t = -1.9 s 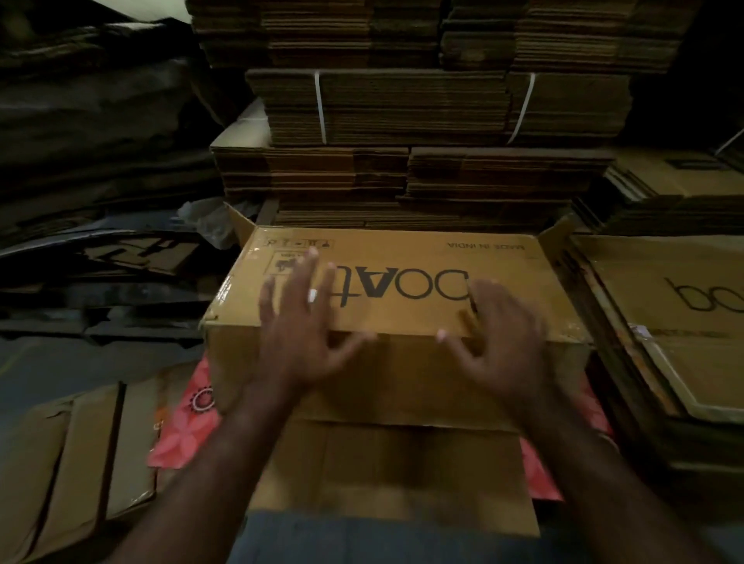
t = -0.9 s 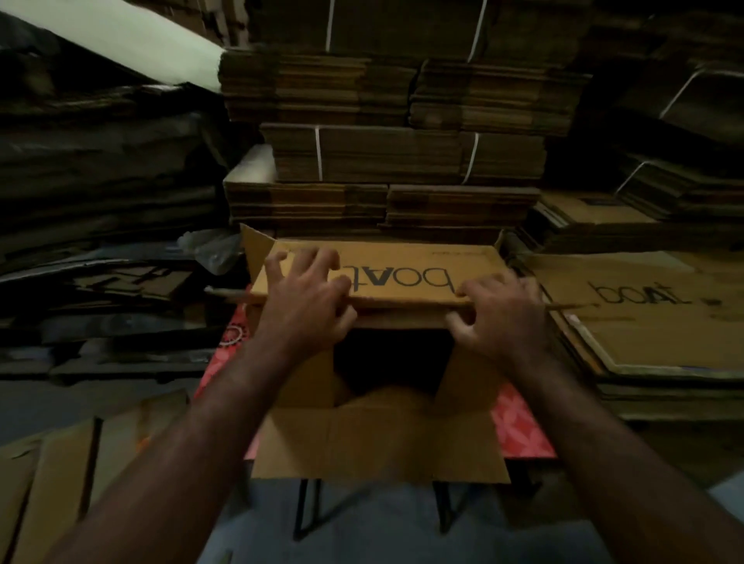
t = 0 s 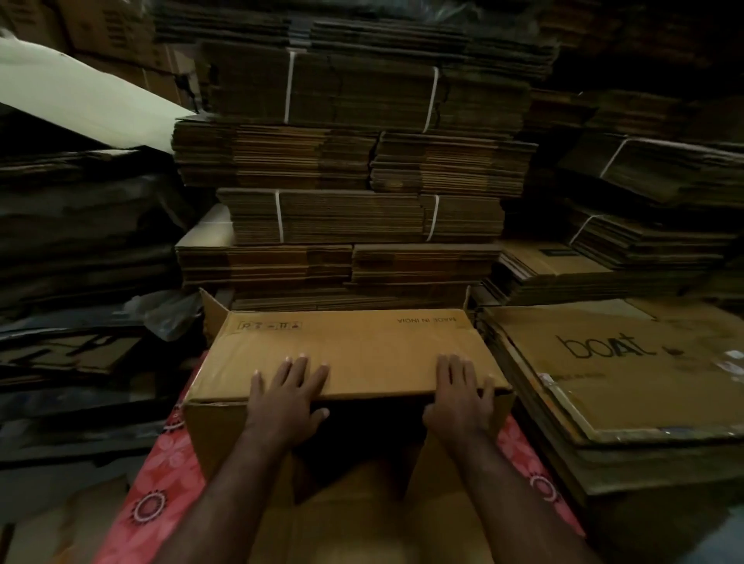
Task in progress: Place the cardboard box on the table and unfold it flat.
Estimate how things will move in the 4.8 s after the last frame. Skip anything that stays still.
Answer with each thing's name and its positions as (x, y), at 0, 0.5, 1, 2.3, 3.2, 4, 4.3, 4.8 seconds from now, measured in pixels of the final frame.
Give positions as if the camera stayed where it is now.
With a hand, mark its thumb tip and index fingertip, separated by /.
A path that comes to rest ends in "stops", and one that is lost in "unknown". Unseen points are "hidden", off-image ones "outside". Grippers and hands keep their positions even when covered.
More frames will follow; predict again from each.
brown cardboard box with boAt logo: (349, 407) (346, 419) (360, 406) (318, 414) (310, 436) (322, 439) (335, 435) (353, 425)
left hand: (330, 405)/(326, 356) (321, 423)/(321, 362) (332, 406)/(324, 361) (138, 394)/(103, 418) (164, 475)/(164, 481) (130, 551)/(144, 557) (164, 547)/(175, 550) (264, 489)/(272, 499)
right hand: (424, 402)/(443, 351) (546, 481)/(541, 414) (369, 370)/(376, 349) (297, 379)/(311, 352) (273, 440)/(293, 390) (372, 520)/(402, 528) (436, 502)/(425, 511) (472, 483)/(468, 496)

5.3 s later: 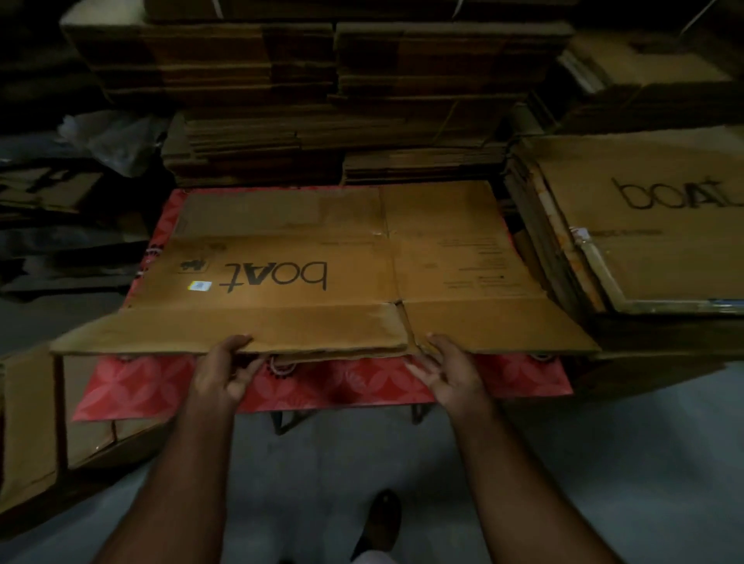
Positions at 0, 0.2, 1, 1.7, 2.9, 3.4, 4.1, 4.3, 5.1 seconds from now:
brown cardboard box with boAt logo: (331, 270) (328, 261) (275, 163) (729, 53) outside outside (579, 201) stops
left hand: (252, 340)/(247, 333) (218, 312)/(207, 303) outside outside (699, 301)/(667, 284) (663, 313)/(637, 299) (544, 354)/(508, 329) (306, 464)/(281, 434) outside
right hand: (421, 339)/(422, 334) (412, 308)/(416, 300) (604, 254)/(599, 246) outside outside outside (581, 331)/(567, 293) (366, 406)/(355, 358) outside

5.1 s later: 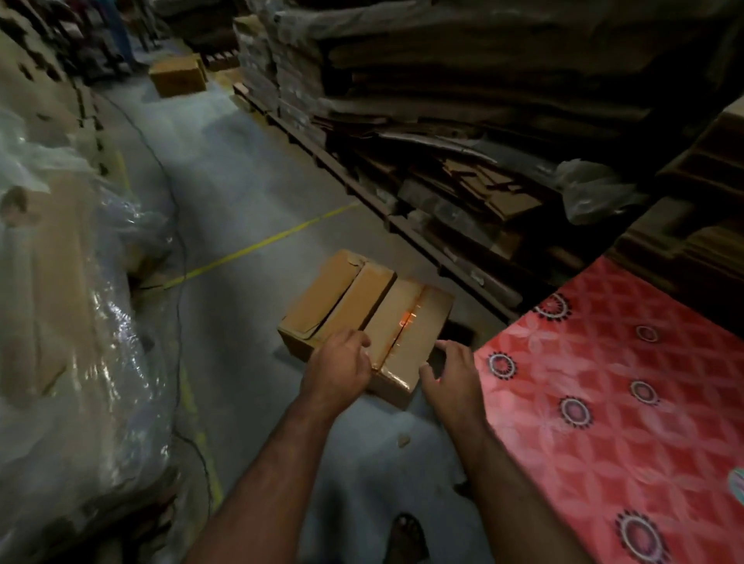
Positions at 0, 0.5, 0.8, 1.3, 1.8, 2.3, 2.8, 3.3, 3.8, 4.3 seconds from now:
Mi cardboard box with orange tape: (407, 335) (407, 335) (407, 335) (406, 327) (395, 294) (363, 232) (635, 317) outside outside outside
left hand: (363, 345)/(368, 336) (352, 316)/(348, 311) (356, 344)/(353, 343) (367, 344)/(360, 340) (353, 285)/(339, 281) (274, 218)/(251, 214) (511, 319)/(470, 285) outside outside outside
right hand: (424, 367)/(436, 344) (399, 330)/(415, 325) (396, 365)/(407, 366) (402, 363)/(412, 370) (401, 311)/(416, 321) (360, 254)/(388, 268) (740, 487)/outside outside outside outside

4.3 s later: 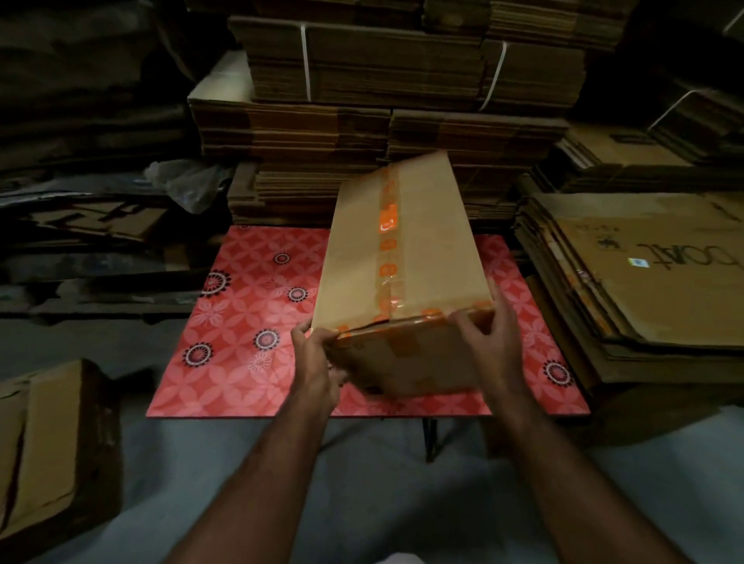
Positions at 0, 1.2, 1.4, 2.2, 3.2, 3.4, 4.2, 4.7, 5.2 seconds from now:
Mi cardboard box with orange tape: (401, 277) (388, 279) (392, 276) (420, 277) (405, 275) (403, 274) (384, 264) (383, 273) (399, 283)
left hand: (338, 338)/(325, 321) (343, 372)/(334, 345) (355, 369)/(343, 340) (419, 391)/(405, 371) (386, 255)/(344, 242) (386, 256)/(342, 240) (397, 239)/(387, 210) (376, 248)/(366, 227) (353, 267)/(283, 250)
right hand: (449, 310)/(483, 276) (408, 381)/(439, 343) (415, 379)/(441, 339) (423, 315)/(408, 267) (425, 256)/(471, 239) (424, 256)/(477, 240) (344, 292)/(369, 303) (402, 278)/(409, 277) (395, 278)/(395, 256)

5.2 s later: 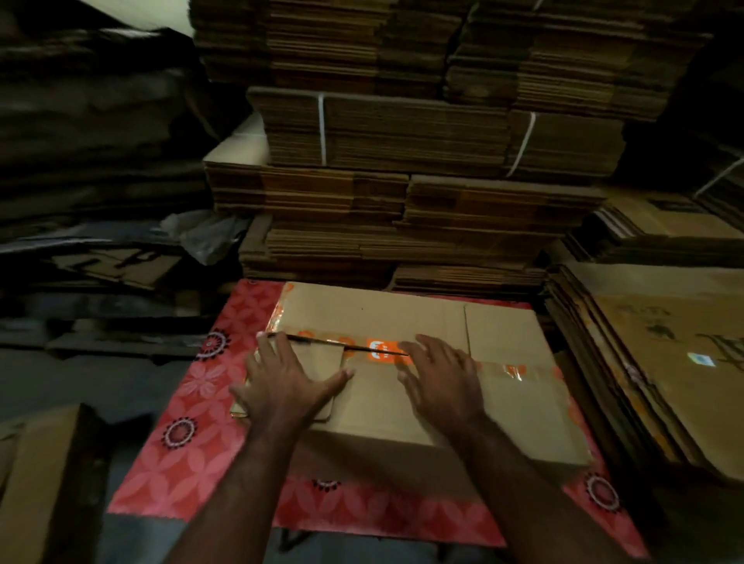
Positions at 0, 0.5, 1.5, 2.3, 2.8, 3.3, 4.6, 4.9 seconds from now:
Mi cardboard box with orange tape: (407, 378) (420, 384) (426, 378) (427, 364) (424, 367) (406, 375) (346, 406) (346, 412)
left hand: (351, 363)/(276, 332) (351, 373)/(271, 346) (346, 353)/(316, 363) (281, 313)/(260, 298) (301, 292)/(275, 293) (205, 291)/(190, 299) (290, 382)/(289, 330) (278, 384)/(283, 321)
right hand: (402, 373)/(404, 345) (379, 364)/(385, 327) (384, 342)/(390, 331) (398, 334)/(399, 324) (390, 340)/(393, 325) (392, 335)/(395, 323) (337, 510)/(364, 435) (329, 520)/(355, 416)

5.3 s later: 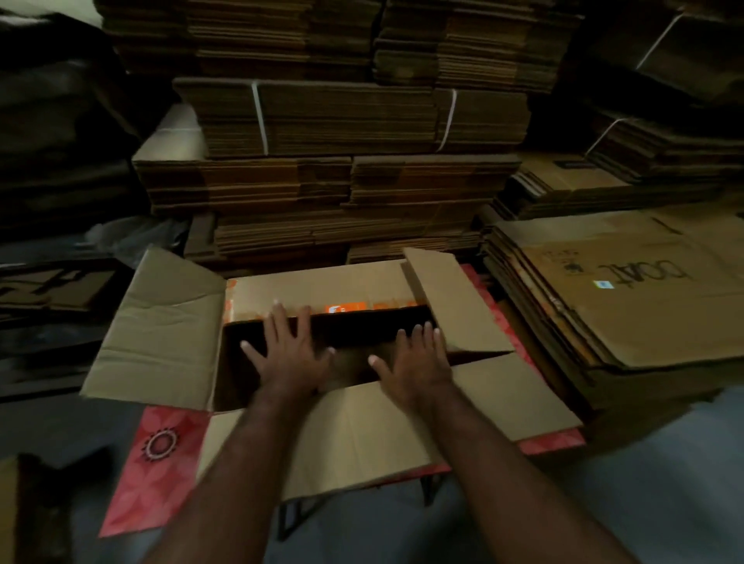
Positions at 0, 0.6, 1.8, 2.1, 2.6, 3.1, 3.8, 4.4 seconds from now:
Mi cardboard box with orange tape: (337, 366) (368, 368) (359, 355) (356, 343) (359, 347) (357, 376) (371, 330) (384, 317)
left hand: (334, 347)/(307, 304) (354, 363)/(331, 322) (357, 363)/(331, 313) (358, 363)/(331, 316) (422, 417)/(378, 377) (326, 390)/(330, 367) (280, 380)/(237, 390) (279, 307)/(233, 287)
right hand: (371, 355)/(402, 323) (480, 339)/(512, 313) (375, 270)/(380, 262) (387, 276)/(392, 241) (425, 425)/(410, 337) (448, 361)/(453, 330) (465, 355)/(493, 341) (467, 289)/(499, 256)

